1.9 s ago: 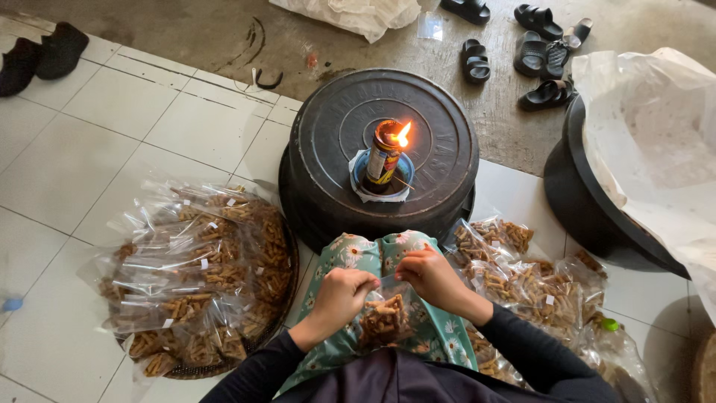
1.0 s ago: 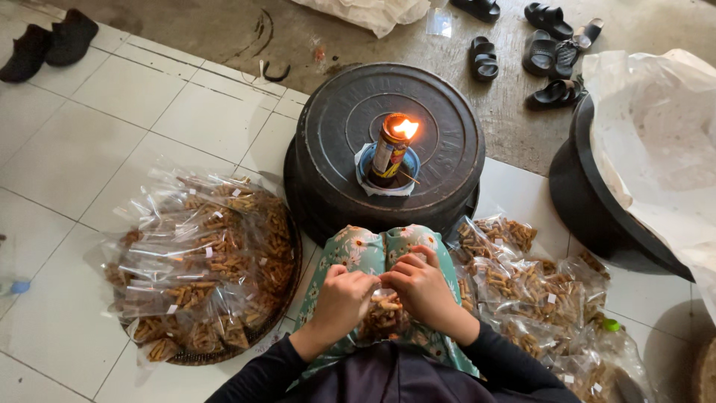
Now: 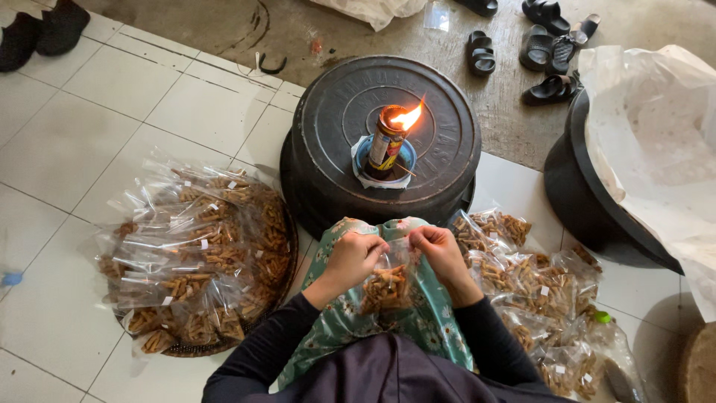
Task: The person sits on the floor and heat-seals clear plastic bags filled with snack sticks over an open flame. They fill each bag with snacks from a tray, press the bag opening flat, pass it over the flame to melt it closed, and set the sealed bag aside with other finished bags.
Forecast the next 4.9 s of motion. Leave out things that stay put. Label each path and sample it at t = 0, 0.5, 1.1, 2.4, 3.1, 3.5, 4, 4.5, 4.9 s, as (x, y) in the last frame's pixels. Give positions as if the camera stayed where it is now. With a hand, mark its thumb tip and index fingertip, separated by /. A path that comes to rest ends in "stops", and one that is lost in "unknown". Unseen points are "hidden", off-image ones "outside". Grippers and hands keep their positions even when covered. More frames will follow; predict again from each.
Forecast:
clear plastic bag of snack sticks: (386, 280) (377, 275) (378, 252) (408, 186) (412, 180) (416, 176) stops
left hand: (384, 246)/(386, 248) (378, 235)/(374, 236) (385, 216)/(382, 217) (385, 158)/(385, 160) (389, 153)/(390, 161) (389, 150)/(391, 155) (389, 148)/(391, 148) stops
right hand: (410, 231)/(406, 242) (399, 234)/(391, 233) (398, 220)/(390, 219) (410, 144)/(408, 149) (414, 140)/(411, 143) (418, 137)/(415, 141) (422, 134)/(419, 136) (423, 130)/(423, 132) (426, 131)/(424, 133)

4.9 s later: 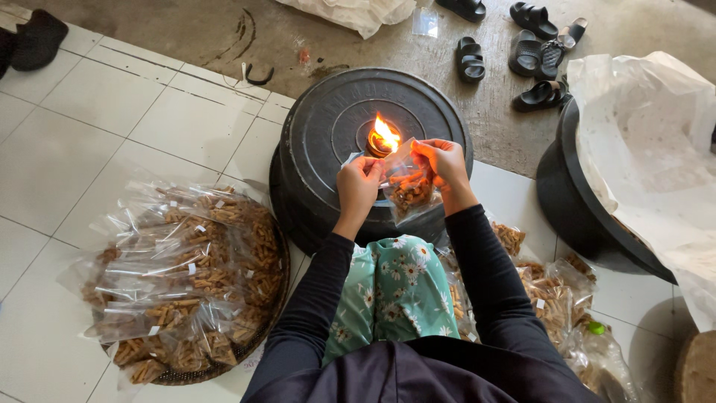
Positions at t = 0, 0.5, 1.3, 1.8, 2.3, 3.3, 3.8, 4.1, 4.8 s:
clear plastic bag of snack sticks: (409, 186) (401, 192) (407, 185) (411, 180) (418, 176) (430, 173) (428, 173) (423, 173) (404, 183)
left hand: (381, 159)/(380, 163) (370, 172)/(371, 177) (370, 169)/(371, 170) (374, 166)/(356, 156) (382, 160)/(361, 155) (398, 156)/(370, 157) (392, 159)/(367, 159) (383, 161)/(361, 163) (364, 172)/(344, 175)
right hand: (417, 143)/(415, 146) (403, 152)/(401, 157) (415, 143)/(412, 145) (422, 136)/(420, 140) (431, 133)/(431, 140) (449, 133)/(447, 139) (444, 132)/(443, 138) (436, 131)/(436, 139) (417, 139)/(414, 142)

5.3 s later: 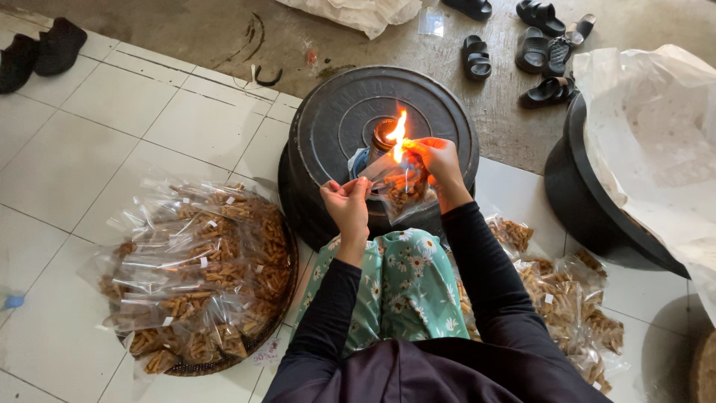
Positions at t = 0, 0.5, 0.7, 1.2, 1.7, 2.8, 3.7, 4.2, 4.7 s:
clear plastic bag of snack sticks: (402, 186) (409, 178) (417, 174) (430, 169) (443, 178) (399, 285) (402, 281) (384, 284) (397, 291)
left hand: (362, 179)/(342, 183) (371, 166)/(350, 170) (378, 161)/(358, 164) (393, 155)/(371, 156) (410, 163)/(389, 166) (384, 258)/(399, 253) (396, 270)/(389, 264) (373, 279)/(373, 272) (401, 293)/(395, 282)
right hand: (411, 144)/(407, 147) (422, 134)/(419, 136) (428, 129)/(427, 132) (444, 127)/(444, 133) (468, 138)/(467, 142) (447, 260)/(422, 246) (423, 278)/(424, 249) (402, 282)/(395, 245) (414, 282)/(414, 262)

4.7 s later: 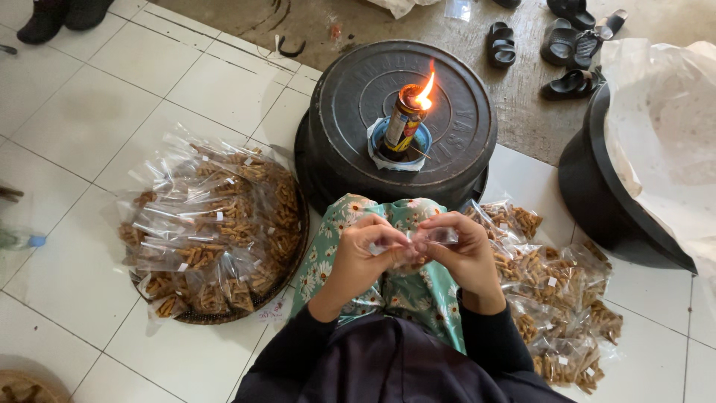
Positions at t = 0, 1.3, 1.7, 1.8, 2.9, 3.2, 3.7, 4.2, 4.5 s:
clear plastic bag of snack sticks: (407, 252) (430, 173) (431, 163) (431, 162) (431, 159) (436, 157) (440, 157) (425, 159) (425, 185)
left hand: (411, 253)/(407, 242) (404, 146)/(391, 137) (403, 142)/(384, 140) (404, 141)/(384, 139) (400, 142)/(381, 138) (407, 138)/(388, 137) (410, 137)/(390, 136) (396, 143)/(376, 144) (396, 175)/(378, 168)
right hand: (424, 246)/(426, 226) (444, 132)/(450, 125) (443, 126)/(452, 118) (445, 125)/(459, 123) (444, 120)/(462, 119) (449, 120)/(466, 119) (453, 117)/(471, 118) (437, 122)/(455, 122) (443, 154)/(463, 156)

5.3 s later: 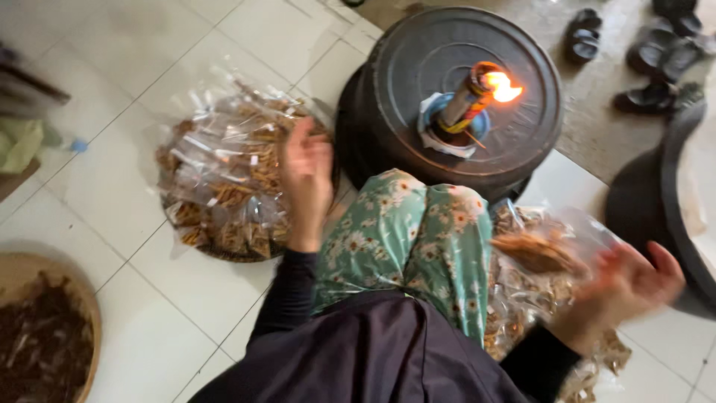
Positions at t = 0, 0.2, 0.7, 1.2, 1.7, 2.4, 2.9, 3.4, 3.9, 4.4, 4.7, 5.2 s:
clear plastic bag of snack sticks: (548, 249) (574, 283) hidden hidden hidden hidden hidden hidden hidden hidden hidden hidden
clear plastic bag of snack sticks: hidden (223, 192) (222, 193) (226, 187) (277, 163) (426, 209) (437, 213) (430, 227) (422, 270) (425, 267) (427, 271) (425, 259)
left hand: (324, 152)/(307, 129) (255, 195)/(224, 188) (265, 188)/(241, 183) (256, 155)/(226, 168) (281, 160)/(272, 170) (414, 182)/(408, 180) (416, 184)/(413, 176) (411, 215)/(425, 197) (412, 238)/(404, 231) (374, 193)/(376, 193) (380, 186)/(382, 193) (402, 205)/(409, 177)
right hand: (629, 251)/(660, 251) (615, 298)/(615, 282) (513, 292)/(520, 293) (524, 277)/(528, 276) (488, 262)/(489, 245) (442, 208)/(452, 185) (478, 203)/(492, 197) (456, 231)/(463, 209) (454, 245)/(453, 239) (455, 241)/(454, 240) (454, 245)/(455, 245) (450, 235)/(449, 233)

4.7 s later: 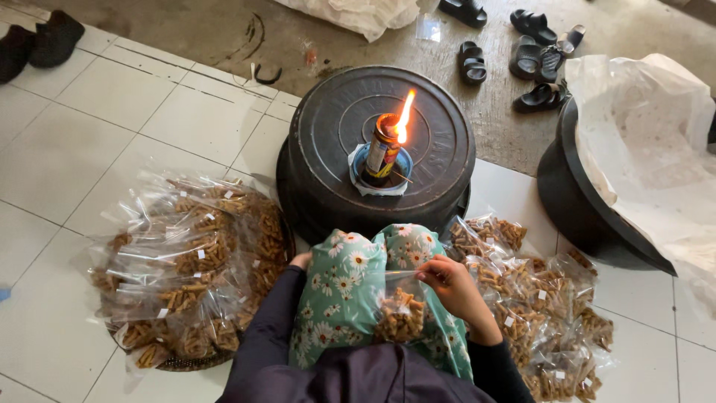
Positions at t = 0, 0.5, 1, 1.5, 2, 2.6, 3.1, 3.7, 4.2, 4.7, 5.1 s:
clear plastic bag of snack sticks: (401, 310) (396, 299) (397, 288) (381, 297) (383, 304) (387, 297) (388, 299) (387, 301) (385, 304) stops
left hand: (337, 237)/(341, 243) (358, 254)/(356, 226) (381, 253)/(387, 241) (364, 266)/(365, 256) (370, 280)/(370, 254) (377, 263)/(376, 260) (387, 266)/(385, 258) (381, 263)/(381, 260) (378, 265)/(377, 262) (368, 272)/(361, 270) (388, 270)/(386, 268)
right hand: (418, 276)/(419, 275) (412, 267)/(411, 265) (417, 248)/(411, 246) (407, 261)/(408, 250) (402, 276)/(397, 259) (408, 264)/(410, 263) (394, 266)/(395, 262) (385, 266)/(387, 261) (387, 265)/(387, 261) (400, 265)/(405, 265) (398, 267)/(399, 268)

